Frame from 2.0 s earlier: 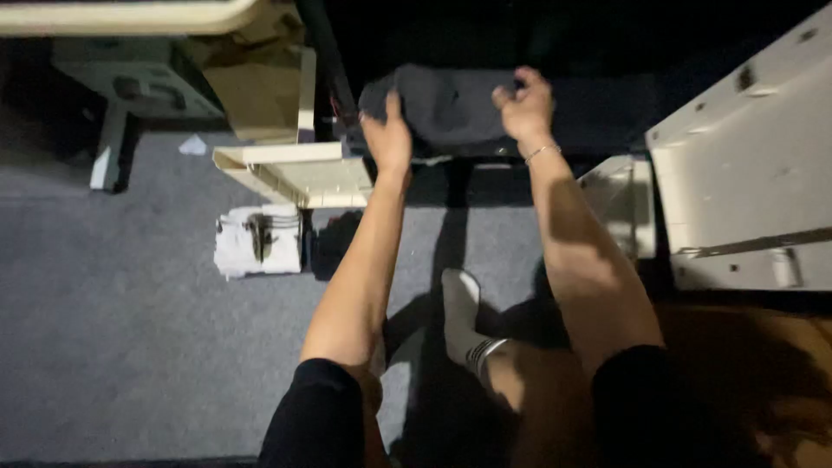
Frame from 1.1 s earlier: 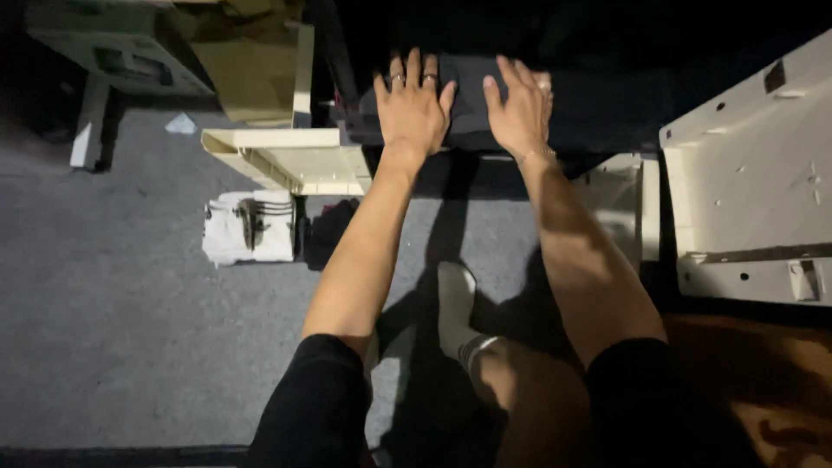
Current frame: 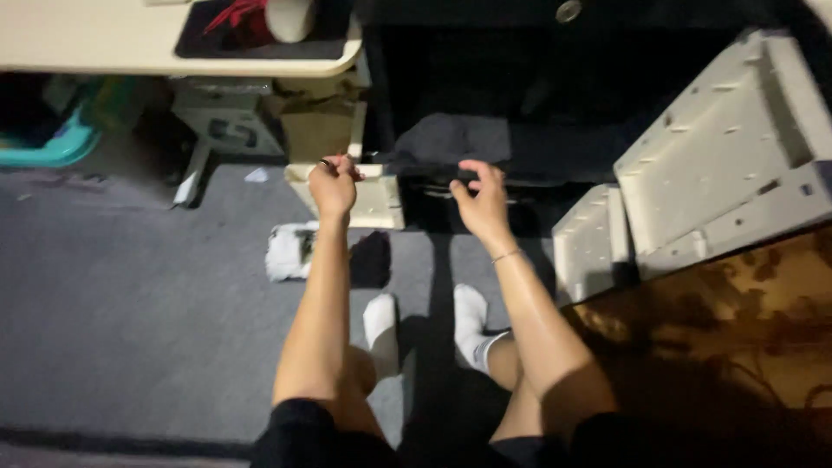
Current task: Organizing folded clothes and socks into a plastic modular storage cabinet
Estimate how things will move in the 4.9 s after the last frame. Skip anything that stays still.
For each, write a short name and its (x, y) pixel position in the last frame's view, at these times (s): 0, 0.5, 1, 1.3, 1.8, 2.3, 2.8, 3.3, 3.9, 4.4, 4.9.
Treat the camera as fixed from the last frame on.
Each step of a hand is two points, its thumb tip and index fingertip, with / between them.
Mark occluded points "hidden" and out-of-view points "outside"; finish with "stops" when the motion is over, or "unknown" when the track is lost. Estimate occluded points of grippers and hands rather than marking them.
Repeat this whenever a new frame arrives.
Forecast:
red thread: (354, 169) (358, 191) (366, 199) (378, 205) (300, 194) (427, 185) (429, 207) (420, 188) (422, 179) (429, 193) (424, 187)
left hand: (348, 156)/(353, 163) (350, 179)/(355, 185) (346, 194)/(353, 198) (355, 204)/(364, 201) (274, 185)/(279, 182) (414, 195)/(415, 173) (427, 209)/(430, 203) (424, 188)/(428, 192) (415, 176)/(419, 169) (422, 191)/(424, 181) (420, 185)/(416, 191)
right hand: (459, 182)/(469, 162) (415, 220)/(417, 171) (419, 203)/(428, 175) (420, 229)/(416, 200) (470, 178)/(467, 179) (441, 203)/(434, 207) (430, 220)/(429, 225) (448, 185)/(439, 187) (436, 197)/(425, 194) (438, 194)/(427, 195) (440, 187)/(432, 184)

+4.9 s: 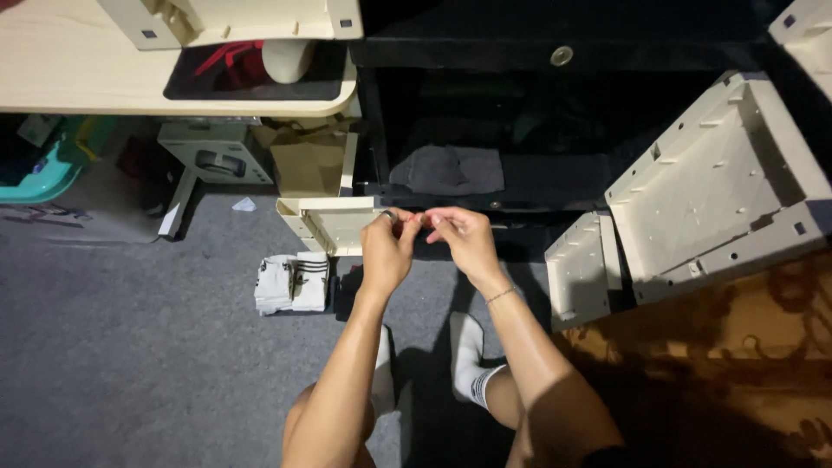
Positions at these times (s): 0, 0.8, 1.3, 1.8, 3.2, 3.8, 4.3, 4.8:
left hand: (417, 215)/(413, 221) (427, 218)/(431, 209) (431, 223)/(431, 215) (411, 209)/(416, 210) (431, 216)/(431, 207) (434, 219)/(421, 225) (435, 224)/(422, 228) (437, 229)/(427, 210)
right hand: (436, 216)/(428, 213) (436, 218)/(440, 201) (437, 216)/(439, 201) (440, 214)/(439, 203) (447, 209)/(442, 199) (444, 212)/(435, 208) (434, 219)/(428, 216) (434, 221)/(429, 218)

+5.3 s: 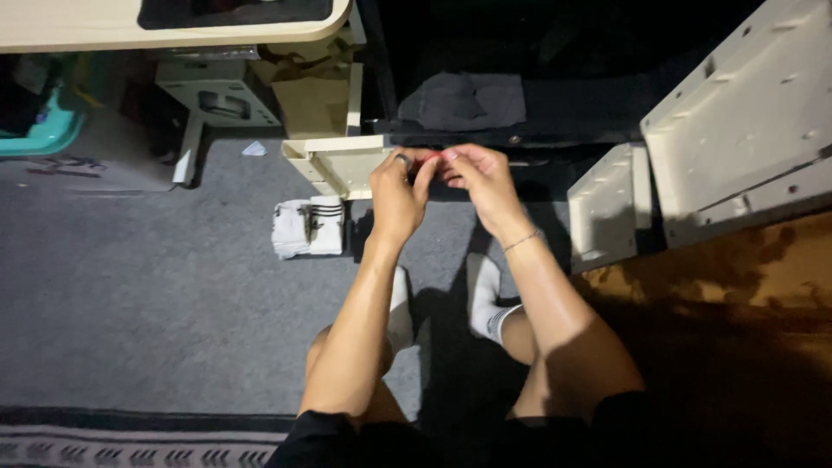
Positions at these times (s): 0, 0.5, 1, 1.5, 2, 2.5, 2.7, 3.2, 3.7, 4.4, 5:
right hand: (452, 153)/(441, 157) (449, 164)/(443, 152) (445, 164)/(440, 149) (456, 156)/(451, 144) (449, 165)/(448, 145) (445, 168)/(442, 151) (446, 170)/(441, 151) (444, 170)/(441, 153) (445, 169)/(443, 152) (446, 170)/(442, 164) (449, 172)/(455, 147)

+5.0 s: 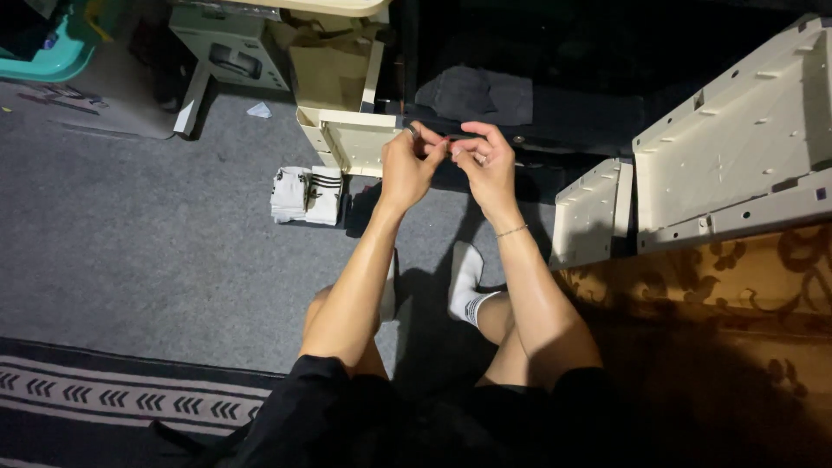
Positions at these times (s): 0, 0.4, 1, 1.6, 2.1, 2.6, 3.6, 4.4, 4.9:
red thread: (449, 146) (449, 146) (450, 141) (450, 143) (451, 149) (454, 148) (319, 144) (256, 224) (227, 262)
folded black socks: (363, 211) (363, 211) (363, 211) (363, 211) (363, 211) (363, 211) (363, 211) (363, 211) (341, 209)
left hand: (444, 142)/(438, 145) (446, 141)/(445, 141) (450, 147)/(454, 131) (447, 141)/(448, 137) (453, 151)/(450, 144) (450, 148)/(446, 146) (320, 138)/(320, 143) (241, 293)/(231, 290) (311, 247)/(311, 248)
right hand: (455, 150)/(463, 126) (452, 148)/(449, 138) (458, 143)/(453, 141) (457, 148)/(454, 134) (462, 149)/(459, 143) (466, 149)/(460, 144) (459, 159)/(455, 153) (385, 216)/(387, 208) (354, 223)/(378, 207)

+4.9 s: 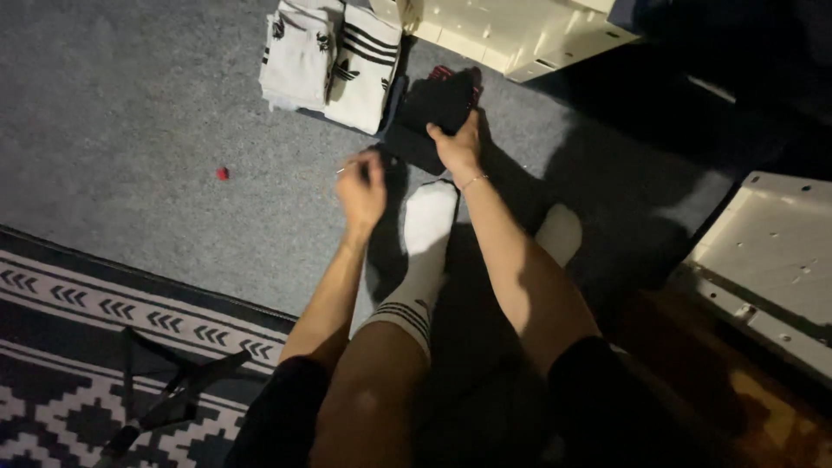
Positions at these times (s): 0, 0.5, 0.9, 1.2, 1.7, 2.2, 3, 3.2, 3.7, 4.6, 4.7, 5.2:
folded black socks: (433, 118) (461, 150) (610, 152) outside outside outside hidden hidden hidden hidden hidden hidden
stack of white striped socks: (330, 62) (330, 62) (330, 62) (330, 62) (330, 62) (330, 62) (330, 62) (330, 62) (330, 62) (323, 69) (320, 98) (331, 169)
left hand: (372, 158)/(370, 157) (433, 145)/(443, 143) (550, 125)/(533, 109) outside outside outside outside (360, 55)/(344, 42) (303, 79)/(285, 92) (299, 76)/(271, 88) (293, 112)/(264, 117) (303, 199)/(281, 192)
right hand: (430, 125)/(466, 104) (454, 150)/(467, 107) (581, 148)/(578, 89) outside outside outside (655, 50)/(676, 12) (546, 105)/(554, 73) (404, 121)/(424, 98) (360, 125)/(377, 107) (363, 155)/(377, 134) (372, 209)/(387, 180)

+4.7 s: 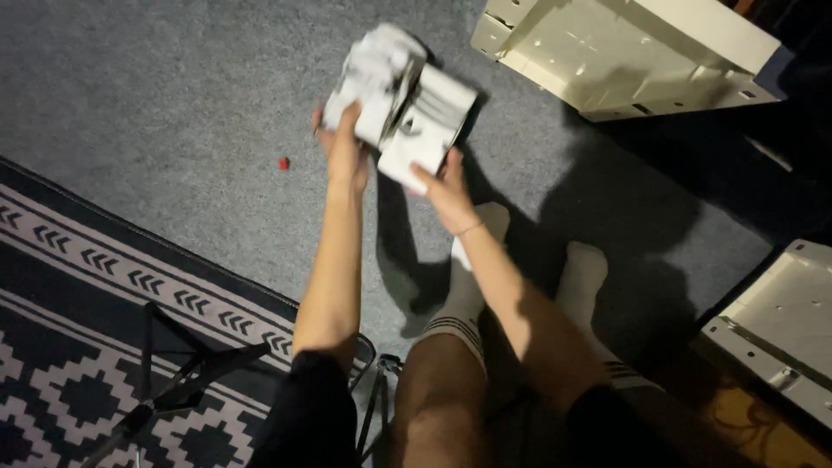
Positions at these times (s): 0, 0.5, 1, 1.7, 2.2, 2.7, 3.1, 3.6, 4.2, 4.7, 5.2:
stack of white striped socks: (399, 108) (387, 172) (381, 249) stops
folded navy cloth: (462, 117) (462, 117) (430, 100) (491, 176) outside outside outside hidden hidden hidden hidden
left hand: (356, 109)/(320, 105) (341, 192)/(317, 180) (355, 116)/(347, 95) (396, 62)/(405, 60) (676, 49)/outside (776, 71)/(765, 47) (735, 102)/(725, 71) (749, 63)/(769, 22) (740, 87)/(754, 54) (749, 79)/(738, 29) (759, 106)/(737, 90)
right hand: (415, 163)/(431, 144) (406, 214)/(425, 187) (460, 122)/(485, 114) (485, 101)/(485, 77) outside outside outside outside outside outside outside

